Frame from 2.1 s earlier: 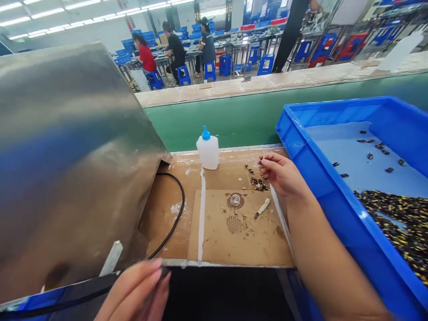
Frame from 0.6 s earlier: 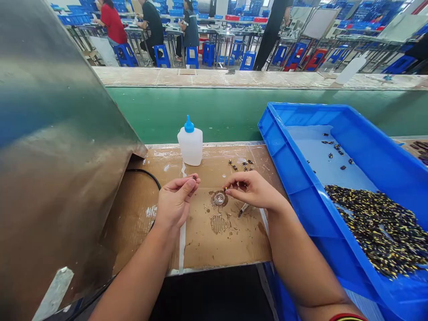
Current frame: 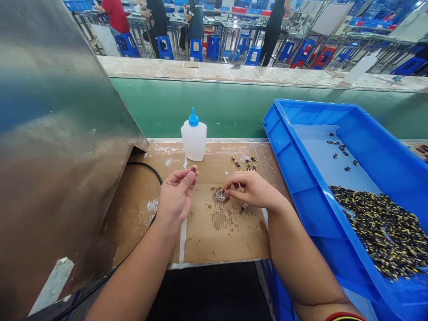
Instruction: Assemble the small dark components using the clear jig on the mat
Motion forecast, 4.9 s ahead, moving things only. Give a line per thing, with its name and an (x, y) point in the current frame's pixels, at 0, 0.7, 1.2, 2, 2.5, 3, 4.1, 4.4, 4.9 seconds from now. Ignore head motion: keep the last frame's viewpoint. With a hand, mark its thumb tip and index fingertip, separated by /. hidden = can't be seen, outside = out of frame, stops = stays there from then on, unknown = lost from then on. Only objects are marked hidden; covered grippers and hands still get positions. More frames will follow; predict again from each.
small black and yellow component: (223, 191) (223, 187) (228, 178) (221, 183) (216, 184) (216, 185) (216, 186) (213, 184) (215, 181)
small dark shell: (194, 169) (199, 173) (200, 176) (209, 183) (210, 185) (210, 185) (213, 186) (211, 183) (214, 180)
left hand: (197, 175)/(189, 172) (205, 177)/(197, 167) (204, 179)/(201, 169) (209, 188)/(206, 179) (209, 190)/(208, 182) (210, 190)/(210, 183) (212, 190)/(212, 184) (211, 188)/(208, 183) (214, 189)/(213, 179)
right hand: (226, 191)/(224, 194) (228, 188)/(226, 189) (231, 180)/(228, 179) (221, 191)/(220, 182) (220, 189)/(218, 185) (220, 190)/(218, 186) (222, 190)/(215, 188) (220, 190)/(214, 186) (221, 187)/(217, 184)

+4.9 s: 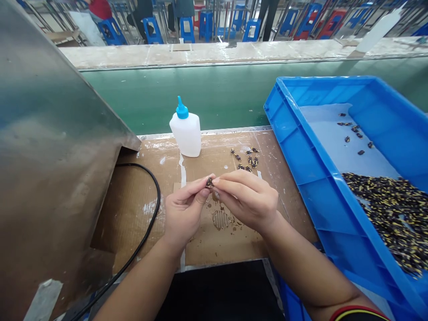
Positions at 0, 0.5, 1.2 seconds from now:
right hand: (217, 189)/(211, 188) (221, 181)/(215, 179) (219, 181)/(214, 181)

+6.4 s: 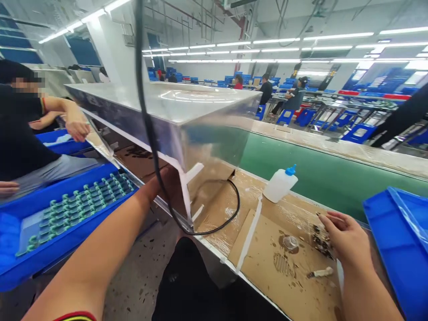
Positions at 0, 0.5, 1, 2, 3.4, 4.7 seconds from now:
small black and yellow component: (319, 215) (338, 219) (322, 220) (318, 219) (297, 232) (297, 215)
small dark shell: hidden hidden hidden (296, 210) (287, 206) (285, 207)
right hand: (319, 215)/(324, 212) (341, 218)/(338, 216) (324, 222)/(322, 220) (318, 221)/(316, 218) (306, 234)/(299, 235) (298, 221)/(298, 216)

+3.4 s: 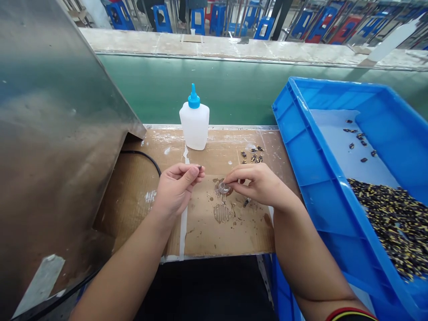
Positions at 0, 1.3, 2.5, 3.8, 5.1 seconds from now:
small black and yellow component: (223, 185) (210, 176) (205, 178) (207, 176) (211, 177)
small dark shell: (199, 168) (197, 170) (200, 175) (205, 176) (208, 176)
left hand: (200, 169)/(195, 171) (195, 167)/(195, 170) (198, 171)/(199, 175) (198, 179)/(204, 176) (208, 183)/(210, 178)
right hand: (231, 183)/(225, 187) (214, 183)/(211, 178) (207, 185)/(207, 184) (213, 183)/(209, 182) (216, 185)/(215, 190)

